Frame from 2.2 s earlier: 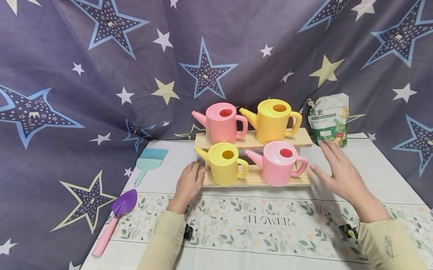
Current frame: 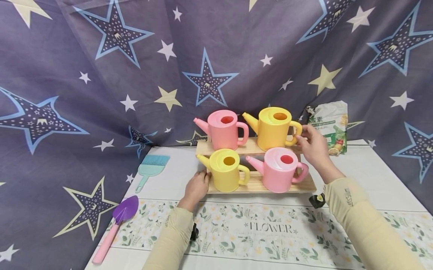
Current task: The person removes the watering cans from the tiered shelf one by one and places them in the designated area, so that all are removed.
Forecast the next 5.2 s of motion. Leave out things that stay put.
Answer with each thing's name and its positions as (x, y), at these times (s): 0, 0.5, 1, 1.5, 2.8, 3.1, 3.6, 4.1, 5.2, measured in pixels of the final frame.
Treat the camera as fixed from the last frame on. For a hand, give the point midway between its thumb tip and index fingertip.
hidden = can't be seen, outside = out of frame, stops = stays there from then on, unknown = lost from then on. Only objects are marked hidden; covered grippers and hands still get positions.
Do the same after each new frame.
large golden-yellow watering can: (273, 128) (279, 126) (291, 123) (306, 122) (335, 128) (336, 130) (335, 135) (333, 142) (320, 154)
right hand: (293, 132) (297, 132) (310, 130) (326, 131) (358, 138) (358, 140) (356, 146) (350, 154) (333, 164)

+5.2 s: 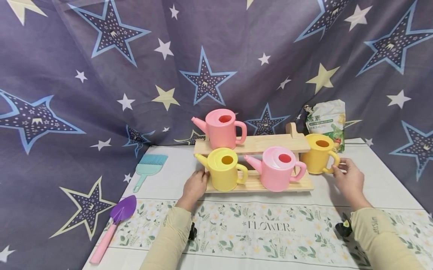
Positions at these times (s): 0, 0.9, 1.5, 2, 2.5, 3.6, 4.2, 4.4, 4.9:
large golden-yellow watering can: (318, 153) (309, 154) stops
right hand: (331, 163) (333, 152) (314, 141) (301, 136) (286, 135) (253, 136) (242, 135) (240, 133) (238, 132)

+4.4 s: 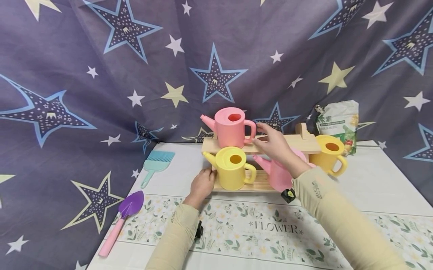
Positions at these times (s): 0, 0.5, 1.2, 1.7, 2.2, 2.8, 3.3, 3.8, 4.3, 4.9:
coral-pink watering can: (231, 127) (231, 127) (231, 127) (237, 124) (248, 123) (264, 123) (279, 125) (299, 126) (323, 129) (339, 137)
right hand: (249, 132) (247, 131) (247, 133) (253, 131) (265, 130) (283, 133) (300, 135) (321, 136) (346, 141) (368, 149)

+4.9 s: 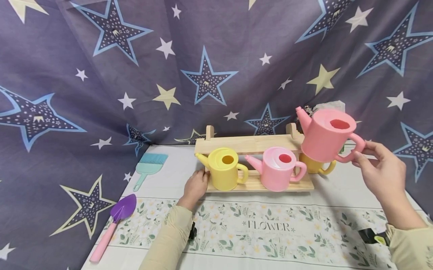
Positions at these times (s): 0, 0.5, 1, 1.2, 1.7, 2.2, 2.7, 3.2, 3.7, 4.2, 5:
coral-pink watering can: (327, 136) (341, 140) (356, 143) (361, 143) (364, 146) (361, 150) (357, 156) (353, 158) stops
right hand: (353, 147) (365, 154) (384, 156) (387, 157) (390, 159) (385, 162) (379, 167) (374, 169) (370, 170) (375, 167) (345, 164)

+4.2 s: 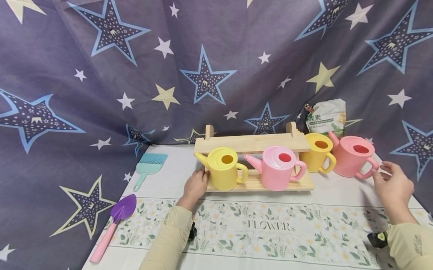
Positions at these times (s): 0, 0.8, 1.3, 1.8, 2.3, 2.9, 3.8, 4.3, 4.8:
light pink watering can: (278, 168) (278, 168) (278, 168) (278, 168) (278, 168) (278, 168) (277, 169) (281, 172) (287, 175)
right hand: (376, 166) (345, 163) (327, 165) (314, 168) (301, 170) (299, 169) (297, 173) (300, 177) (308, 181)

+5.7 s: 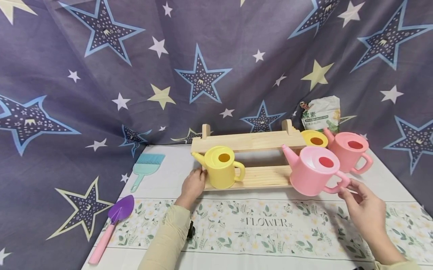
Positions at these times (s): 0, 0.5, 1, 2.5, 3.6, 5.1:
light pink watering can: (314, 171) (332, 173) (337, 177) (331, 183) (335, 183) (335, 183)
right hand: (337, 183) (356, 186) (362, 192) (356, 199) (356, 187) (291, 176)

